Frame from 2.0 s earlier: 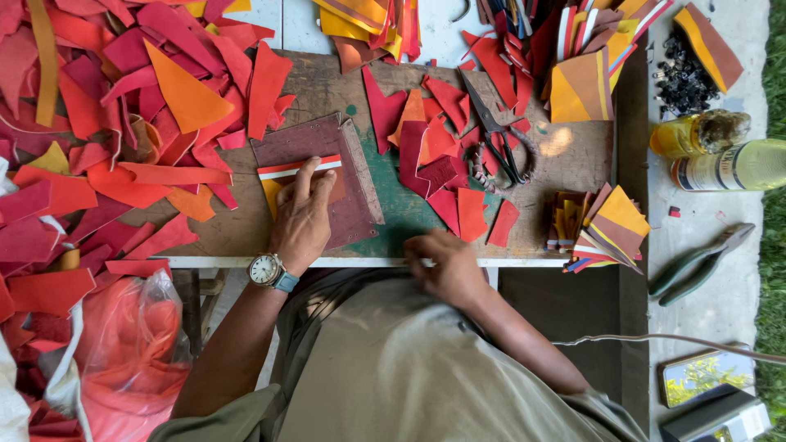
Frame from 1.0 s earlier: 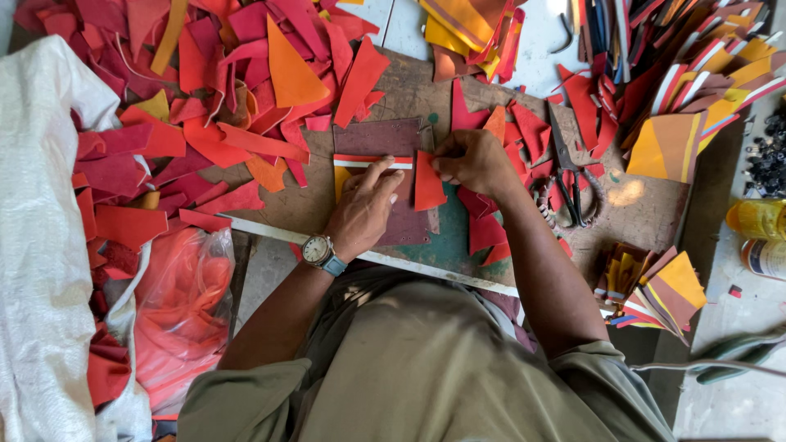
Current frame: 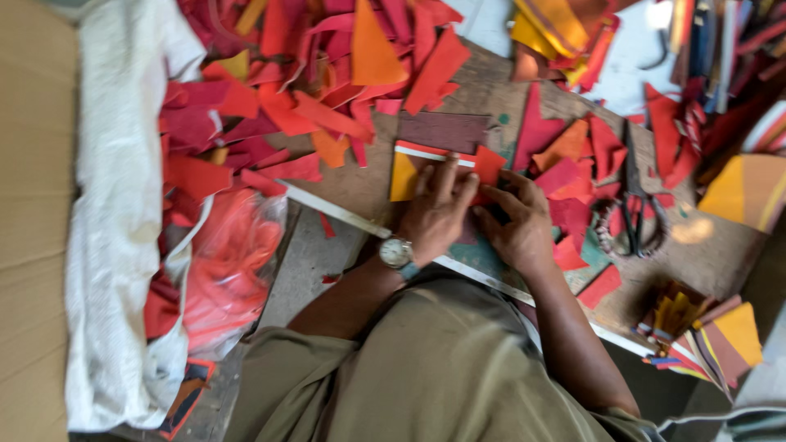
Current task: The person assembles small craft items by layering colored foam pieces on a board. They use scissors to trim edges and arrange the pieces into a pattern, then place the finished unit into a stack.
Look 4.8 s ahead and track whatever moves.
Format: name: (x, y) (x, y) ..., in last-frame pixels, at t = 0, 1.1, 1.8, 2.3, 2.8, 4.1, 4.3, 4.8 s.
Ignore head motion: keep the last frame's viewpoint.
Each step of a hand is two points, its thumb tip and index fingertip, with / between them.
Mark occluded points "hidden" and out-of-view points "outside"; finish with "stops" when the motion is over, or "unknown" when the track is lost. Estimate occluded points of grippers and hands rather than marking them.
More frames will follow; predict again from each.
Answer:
patchwork panel with red and white stripe: (427, 168) (438, 169) (441, 168) (441, 166) (433, 166) (436, 168) (481, 182) (533, 196)
small red four-sided scrap: (486, 172) (492, 184) (497, 178) (500, 169) (493, 172) (507, 174) (530, 175) (589, 192)
left hand: (459, 202)/(470, 174) (459, 208)/(468, 178) (449, 195)/(473, 178) (448, 191)/(478, 182) (454, 194)/(471, 185) (454, 197)/(481, 174) (479, 197)/(487, 171) (535, 176)/(527, 162)
right hand: (476, 212)/(484, 186) (486, 224)/(517, 173) (492, 214)/(506, 188) (499, 205)/(504, 190) (484, 248)/(484, 234) (494, 224)/(501, 190) (512, 211)/(514, 176) (566, 219)/(565, 166)

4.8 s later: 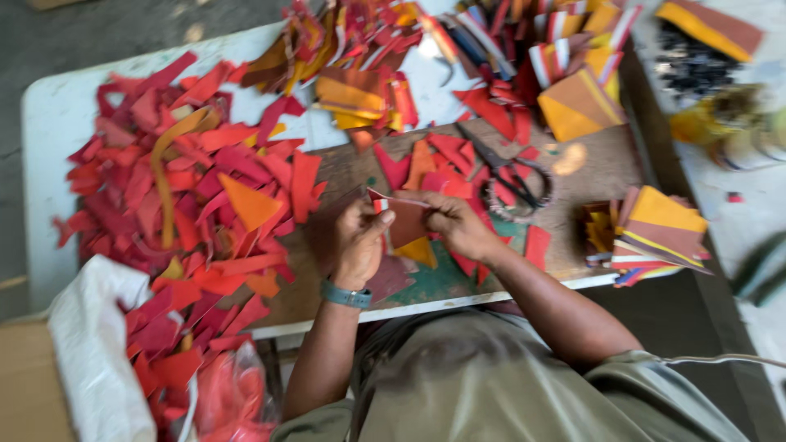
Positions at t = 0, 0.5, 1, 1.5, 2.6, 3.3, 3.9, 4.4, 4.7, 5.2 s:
patchwork panel with red and white stripe: (403, 227) (434, 227) (429, 228) (352, 125) (342, 111) stops
small red four-sided scrap: (421, 201) hidden hidden hidden (388, 84) hidden hidden hidden hidden hidden
yellow and brown patchwork panel: (580, 106) (580, 106) (580, 106) (580, 106) (555, 112) (450, 153) (349, 236) (342, 242) stops
left hand: (389, 214)/(379, 209) (432, 213)/(430, 204) (430, 207)/(422, 198) (358, 118)/(353, 103) (337, 136)/(325, 117) (351, 169)/(346, 148) (321, 241)/(309, 229) (313, 246)/(298, 236) stops
right hand: (427, 226)/(398, 197) (451, 223)/(453, 221) (447, 215)/(441, 207) (431, 237)/(425, 216) (566, 132)/(595, 112) (486, 143)/(485, 133) (369, 213)/(366, 191) (380, 222)/(379, 205) (382, 269)/(370, 253) (384, 269)/(361, 252)

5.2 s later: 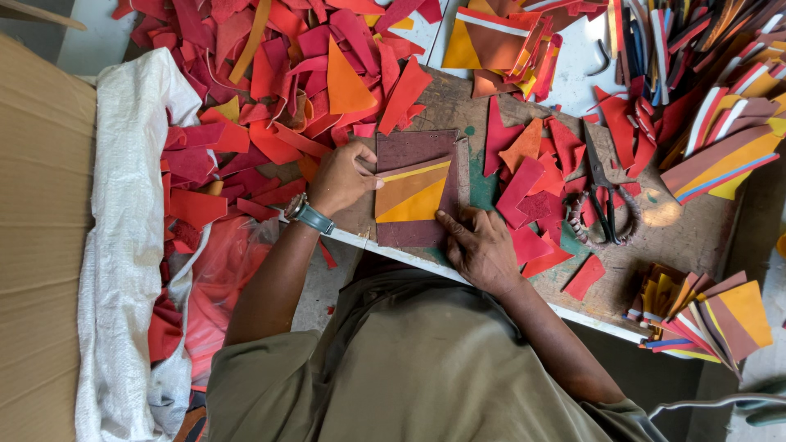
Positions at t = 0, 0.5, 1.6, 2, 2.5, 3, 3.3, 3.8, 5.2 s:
yellow and brown patchwork panel: (411, 190) (412, 191) (431, 182) (434, 182) (433, 184) (433, 188) (432, 188) (432, 187) (440, 185)
crimson L-shaped strip: (518, 190) (518, 190) (518, 190) (518, 190) (520, 188) (466, 185) (457, 186) (451, 186) (594, 182)
left hand: (381, 183)/(372, 161) (382, 185)/(373, 164) (428, 213)/(438, 174) (429, 215)/(440, 174) (430, 217)/(436, 173) (428, 219)/(434, 174) (428, 220)/(433, 174) (428, 219)/(434, 174) (435, 217)/(444, 173)
right hand: (452, 241)/(440, 212) (452, 242)/(441, 213) (447, 248)/(443, 231) (448, 248)/(442, 231) (513, 220)/(526, 217) (473, 190)/(483, 192) (463, 188)/(480, 190) (455, 183)/(473, 188) (513, 160)/(530, 129)

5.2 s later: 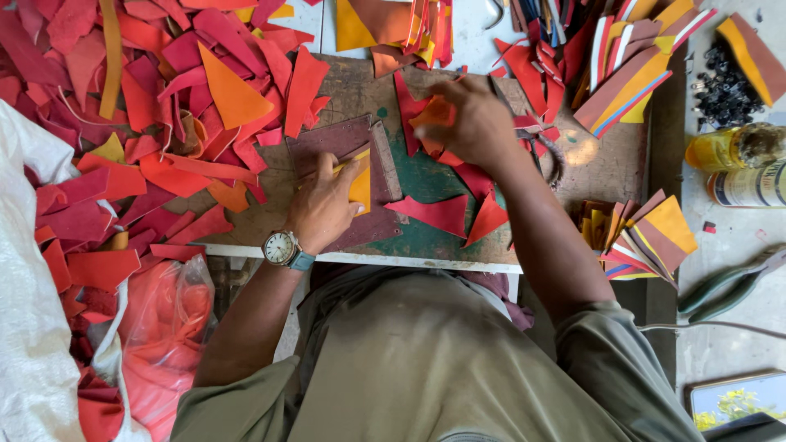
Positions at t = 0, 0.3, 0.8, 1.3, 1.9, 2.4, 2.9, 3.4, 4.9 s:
yellow and brown patchwork panel: (352, 179) (351, 182) (348, 180) (350, 184) (349, 178) (337, 212) (340, 187) (331, 202) (327, 194)
orange pointed scrap: (434, 114) (465, 90) (393, 148) (404, 157) (380, 175) (415, 152) stops
left hand: (363, 209)/(360, 161) (360, 213)/(356, 166) (361, 211)/(348, 163) (360, 212)/(349, 164) (361, 211)/(348, 163) (348, 187)/(355, 183) (314, 192)/(306, 190) (300, 205)/(280, 184) (300, 204)/(275, 187)
right hand: (425, 132)/(434, 96) (471, 97)/(465, 82) (404, 173)/(398, 162) (429, 170)/(428, 163) (401, 183)/(400, 181) (464, 172)/(477, 152) (367, 181)/(379, 144) (379, 232)/(369, 211) (374, 232)/(359, 200)

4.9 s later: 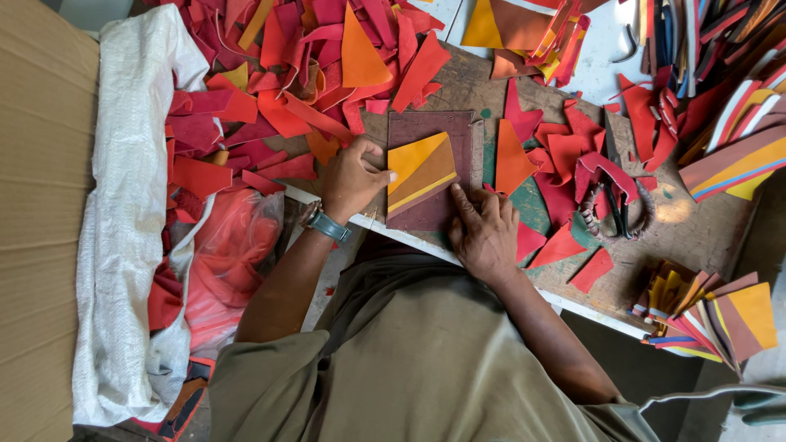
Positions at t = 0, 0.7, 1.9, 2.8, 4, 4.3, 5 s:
yellow and brown patchwork panel: (420, 173) (419, 175) (425, 172) (436, 171) (589, 248) (594, 270) (704, 321)
left hand: (394, 175)/(376, 153) (394, 172)/(379, 152) (397, 181)/(387, 156) (408, 163)/(403, 136) (660, 230)/(666, 225) (684, 265)/(686, 254) (728, 184)/(736, 152)
right hand: (457, 220)/(454, 185) (465, 241)/(462, 229) (470, 231)/(472, 175) (491, 217)/(499, 193) outside/(781, 289) (692, 311)/(765, 283) (785, 371)/outside

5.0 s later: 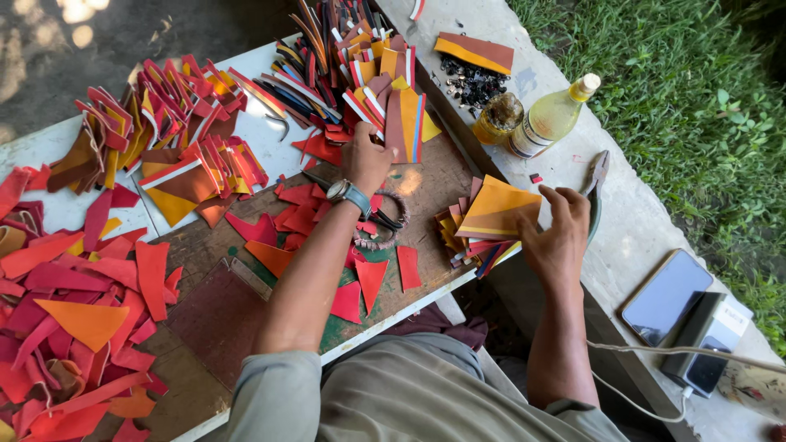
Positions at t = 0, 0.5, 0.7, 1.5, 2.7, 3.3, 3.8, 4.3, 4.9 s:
yellow and brown patchwork panel: (499, 211) (513, 197) stops
patchwork panel with blue and red stripe: (404, 125) (416, 126) (386, 116) (230, 334) (228, 327) (217, 335) (227, 326) stops
left hand: (392, 148)/(373, 132) (407, 151)/(400, 158) (380, 159)/(379, 164) (186, 368)/(188, 363) (193, 359)/(167, 359) (247, 331)/(221, 320) (255, 328)/(229, 305) stops
right hand: (518, 216)/(543, 187) (458, 218)/(466, 198) (438, 219)/(461, 180) (246, 323)/(249, 312) (247, 322)/(247, 313) (307, 370)/(283, 365) (309, 355)/(294, 351) (321, 357)/(303, 351) (354, 255)/(333, 246)

